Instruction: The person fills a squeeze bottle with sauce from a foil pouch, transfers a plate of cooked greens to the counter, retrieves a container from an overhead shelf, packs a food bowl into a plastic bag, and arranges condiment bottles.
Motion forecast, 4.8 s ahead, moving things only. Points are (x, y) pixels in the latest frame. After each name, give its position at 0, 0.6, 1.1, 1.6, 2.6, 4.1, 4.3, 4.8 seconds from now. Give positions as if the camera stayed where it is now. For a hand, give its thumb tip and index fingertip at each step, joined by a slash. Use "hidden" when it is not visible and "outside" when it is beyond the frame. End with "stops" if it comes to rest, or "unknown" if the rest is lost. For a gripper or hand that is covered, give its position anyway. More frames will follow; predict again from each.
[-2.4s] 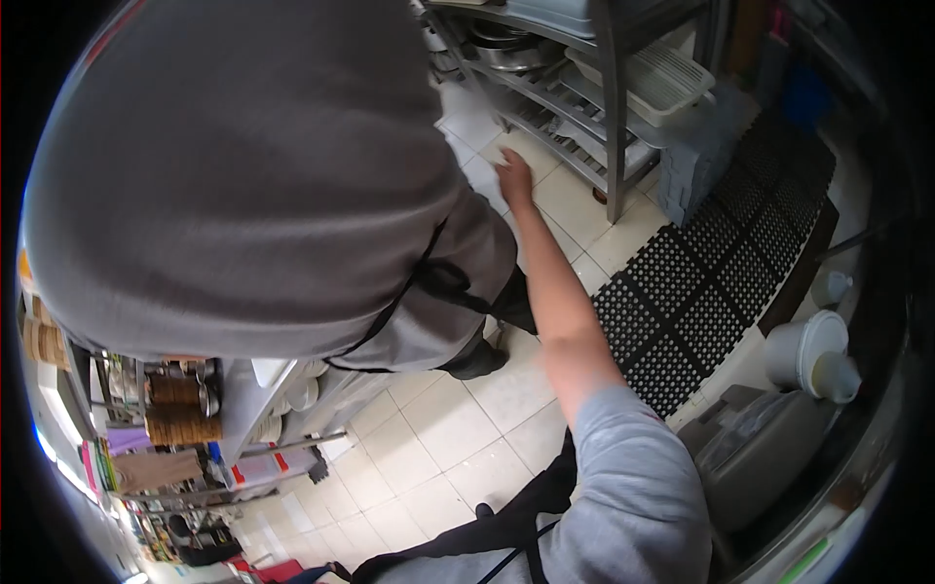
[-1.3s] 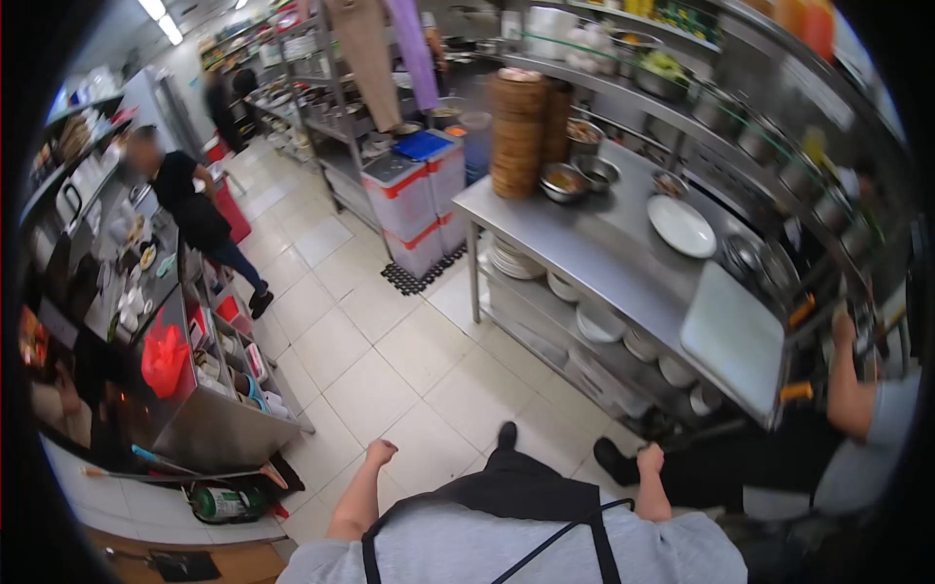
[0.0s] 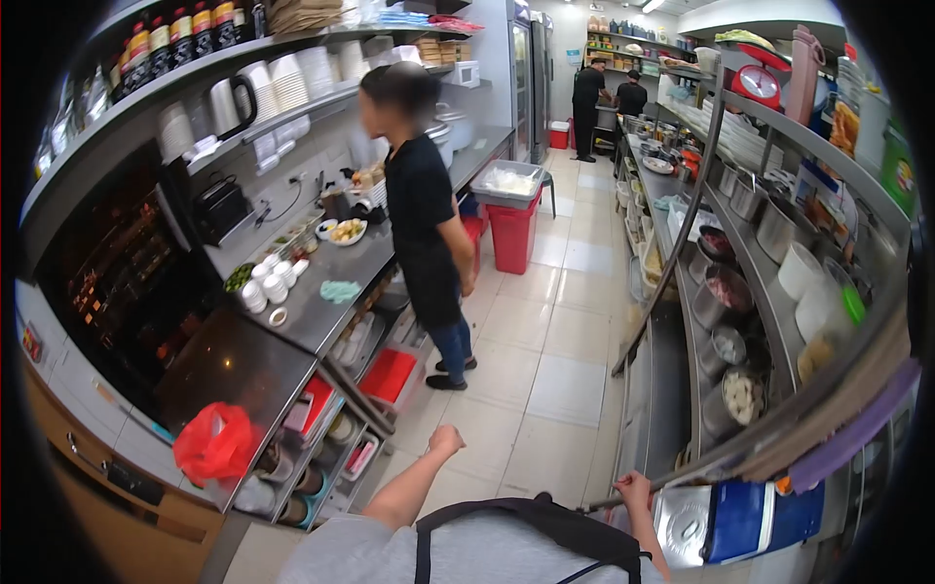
left hand: (462, 442)/(458, 443) (512, 278)/(508, 282) (505, 151)/(505, 156) (422, 90)/(418, 88) (370, 79)/(366, 77) unknown
right hand: (615, 485)/(622, 483) (554, 254)/(554, 253) (566, 193)/(565, 192) (464, 100)/(466, 98) (361, 64)/(360, 62) unknown

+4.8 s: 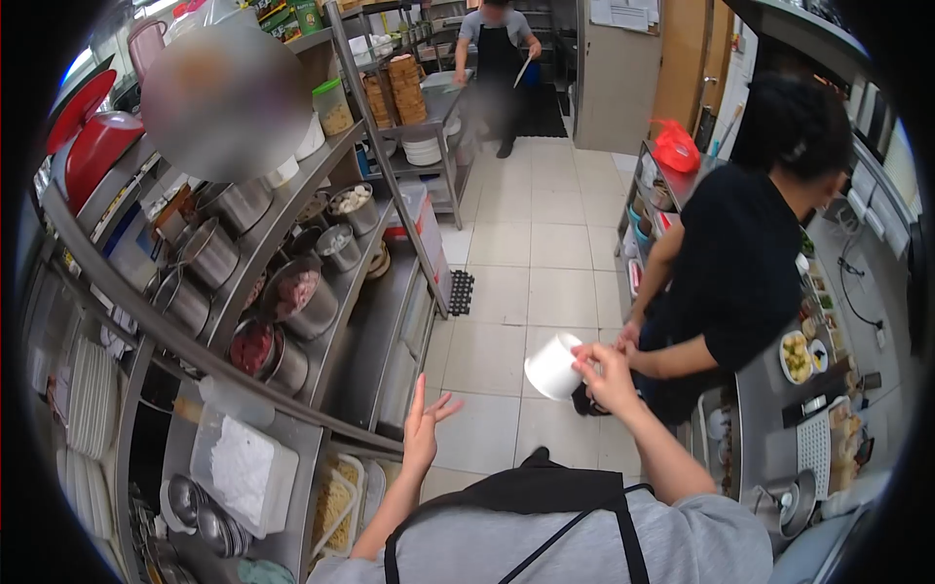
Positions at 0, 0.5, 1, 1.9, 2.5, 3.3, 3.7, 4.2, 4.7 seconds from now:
white paper bowl: (555, 366) (522, 194) (481, 128) (457, 86) (432, 83) hidden hidden hidden hidden
left hand: (435, 408)/(422, 375) (452, 227)/(446, 206) (462, 131)/(474, 138) (453, 87)/(452, 98) (470, 88)/(465, 97) (565, 130)/(578, 133) (636, 135)/(643, 137) (653, 145)/(660, 145) (650, 139)/(654, 140)
right hand: (578, 365)/(584, 361) (541, 208)/(543, 209) (500, 143)/(492, 148) (562, 96)/(562, 99) (577, 167)/(574, 166) (534, 160)/(531, 164) (543, 190)/(541, 194) (645, 147)/(647, 150) (702, 142)/(708, 133)

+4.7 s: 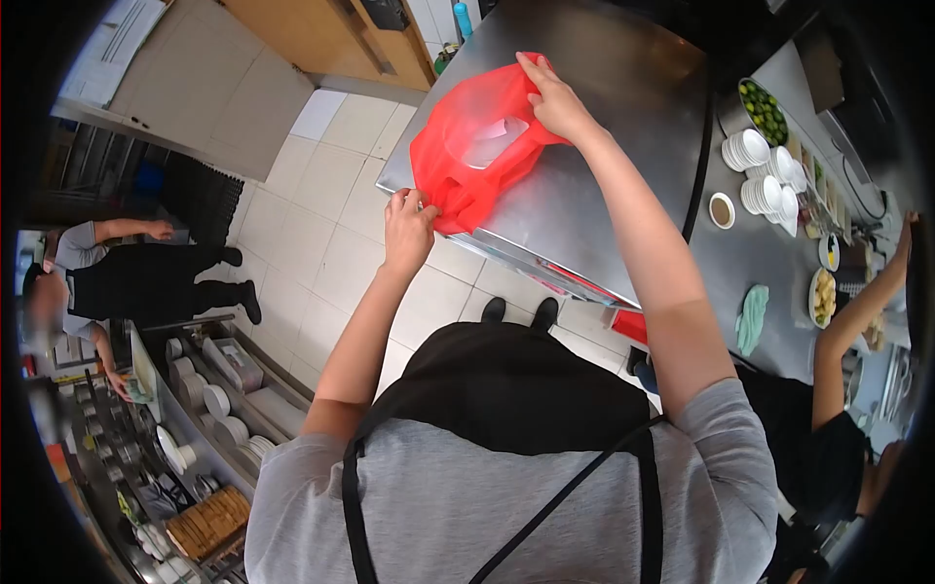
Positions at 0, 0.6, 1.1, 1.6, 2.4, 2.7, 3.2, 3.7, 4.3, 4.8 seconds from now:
red plastic bag with food container: (479, 146) (489, 144) (484, 155) (484, 152) (491, 164) stops
white paper receipt: (489, 131) (483, 120) (497, 154) (495, 152) (495, 152) (495, 152) (495, 152) hidden hidden hidden
left hand: (426, 218)/(435, 212) (460, 127)/(455, 118) (480, 177)/(480, 175) (495, 191)/(489, 180) (693, 491)/(699, 493) (695, 552)/(699, 554) (799, 543)/(807, 546) unknown
right hand: (534, 98)/(524, 56) (513, 115)/(519, 105) (524, 126)/(526, 123) (540, 158)/(536, 142) (662, 543)/(661, 544) outside unknown

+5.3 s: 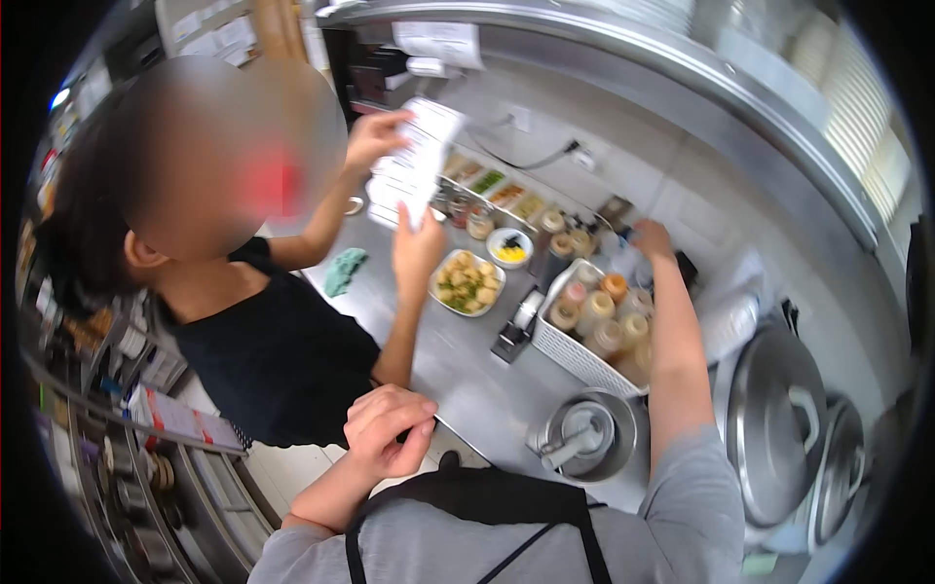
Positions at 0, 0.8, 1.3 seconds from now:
small clear plastic sauce cup: hidden (504, 276) (437, 319)
left hand: (429, 415)/(431, 407) (482, 256)/(507, 255) (423, 303)/(441, 303)
right hand: (633, 243)/(635, 227) (493, 295)/(517, 284) (493, 278)/(500, 274)

